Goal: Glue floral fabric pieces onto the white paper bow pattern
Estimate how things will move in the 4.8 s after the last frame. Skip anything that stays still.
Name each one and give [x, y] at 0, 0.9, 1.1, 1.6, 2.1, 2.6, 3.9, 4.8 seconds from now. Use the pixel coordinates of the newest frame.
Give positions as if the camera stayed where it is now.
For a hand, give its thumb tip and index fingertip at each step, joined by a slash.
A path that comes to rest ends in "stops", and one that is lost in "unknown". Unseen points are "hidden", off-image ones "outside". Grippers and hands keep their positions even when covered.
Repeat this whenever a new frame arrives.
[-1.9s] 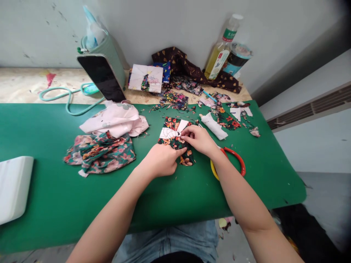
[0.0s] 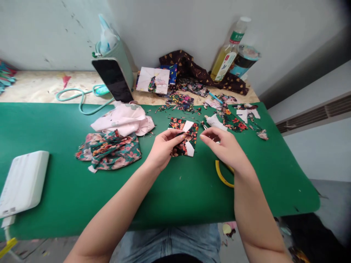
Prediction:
scissors with red and yellow handles: [224, 152] [221, 154] [225, 158] [216, 177] [213, 176] [211, 174] [210, 176] [217, 152]
right hand: [201, 137]/[201, 139] [222, 165]/[226, 164] [218, 168]/[225, 172] [214, 184]/[217, 190] [211, 182]/[213, 190] [206, 181]/[212, 189] [203, 185]/[210, 189] [214, 160]/[225, 165]

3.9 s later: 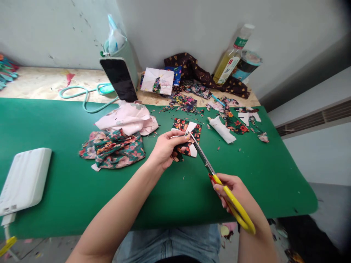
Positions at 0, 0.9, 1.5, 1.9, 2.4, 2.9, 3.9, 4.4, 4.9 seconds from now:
scissors with red and yellow handles: [214, 176] [221, 153] [226, 151] stops
white paper pattern card with floral patches: [187, 137] [187, 137] [187, 137] [185, 137] [183, 137] [185, 131] [193, 114] [192, 118] [193, 121]
small dark floral fabric piece: [181, 148] [181, 144] [175, 136] [178, 137] [172, 134] [171, 133] [167, 129] stops
left hand: [193, 137]/[186, 135] [191, 134]/[185, 133] [181, 127]/[176, 126] [183, 130]/[180, 127] [176, 128]/[175, 127] [173, 125]/[170, 124] [169, 123]/[166, 121] [167, 122]/[163, 120] [166, 122]/[162, 119]
right hand: [207, 185]/[213, 189] [217, 161]/[227, 166] [225, 145]/[232, 140] [188, 131]/[189, 125] [197, 128]/[203, 120] [197, 129]/[197, 121] [201, 126]/[204, 123] [203, 127]/[202, 124] [205, 128]/[204, 126]

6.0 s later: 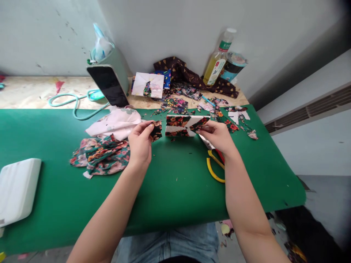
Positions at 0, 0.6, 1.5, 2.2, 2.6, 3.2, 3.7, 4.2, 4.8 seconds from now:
white paper pattern card with floral patches: [185, 126] [175, 138] stops
small dark floral fabric piece: [156, 131] [167, 135] [193, 158] [187, 152] stops
left hand: [156, 125]/[152, 122] [167, 128]/[166, 124] [195, 169]/[195, 169] [193, 168]/[192, 168] [176, 154]/[177, 145] [178, 161]/[179, 145] [177, 159]/[176, 141] [178, 162]/[177, 140] [179, 161]/[178, 142]
right hand: [196, 132]/[197, 129] [185, 139]/[187, 132] [190, 144]/[188, 142] [180, 141]/[178, 141] [180, 138]/[180, 135] stops

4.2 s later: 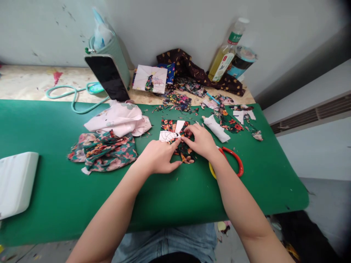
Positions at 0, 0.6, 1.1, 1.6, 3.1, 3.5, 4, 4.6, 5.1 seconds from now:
right hand: [183, 137]/[184, 134] [183, 137]/[184, 134] [186, 140]/[184, 133] [186, 141]/[184, 131] [184, 143]/[184, 130] [185, 146]/[185, 132] [186, 148]/[186, 130] [186, 152]/[186, 131] [187, 154]/[185, 133]

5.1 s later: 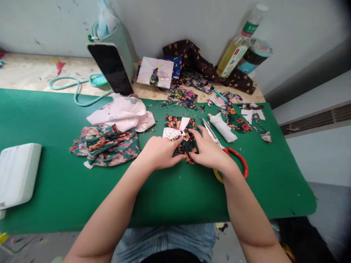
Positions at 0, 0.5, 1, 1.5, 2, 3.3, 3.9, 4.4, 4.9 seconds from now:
small dark floral fabric piece: [190, 148] [190, 147] [190, 149] [190, 149] [191, 149] [195, 166] stops
glue tube wrapped in white tissue: [223, 127] [223, 127] [223, 127] [223, 127] [223, 127] [219, 124] [220, 121] [197, 130] [194, 133]
left hand: [183, 156]/[181, 138] [182, 148]/[181, 139] [180, 146]/[181, 139] [178, 139]/[177, 133] [179, 138]/[177, 134] [196, 159]/[195, 161] [189, 142]/[187, 142] [201, 142]/[193, 134] [197, 141]/[195, 133]
right hand: [191, 153]/[189, 130] [191, 154]/[190, 130] [197, 141]/[195, 136] [197, 145]/[196, 145] [191, 140]/[191, 141] [220, 129]/[220, 123] [216, 124]/[219, 119] [196, 135]/[200, 131] [202, 126]/[199, 125]

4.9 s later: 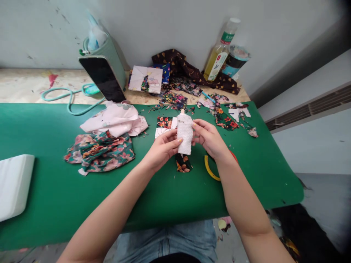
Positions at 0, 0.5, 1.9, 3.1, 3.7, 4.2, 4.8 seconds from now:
glue tube wrapped in white tissue: [184, 133] [183, 133] [180, 140] [180, 139] [179, 138] [177, 136] [177, 144]
left hand: [186, 140]/[185, 133] [185, 141]/[181, 134] [183, 138]/[181, 136] [180, 137]/[173, 132] [174, 133]/[173, 130] [172, 138]/[169, 128] [181, 146]/[181, 144]
right hand: [190, 125]/[188, 126] [184, 134]/[184, 129] [183, 137]/[190, 132] [186, 139]/[192, 130] [189, 137]/[195, 134] [191, 140]/[193, 132] [186, 138]/[184, 133]

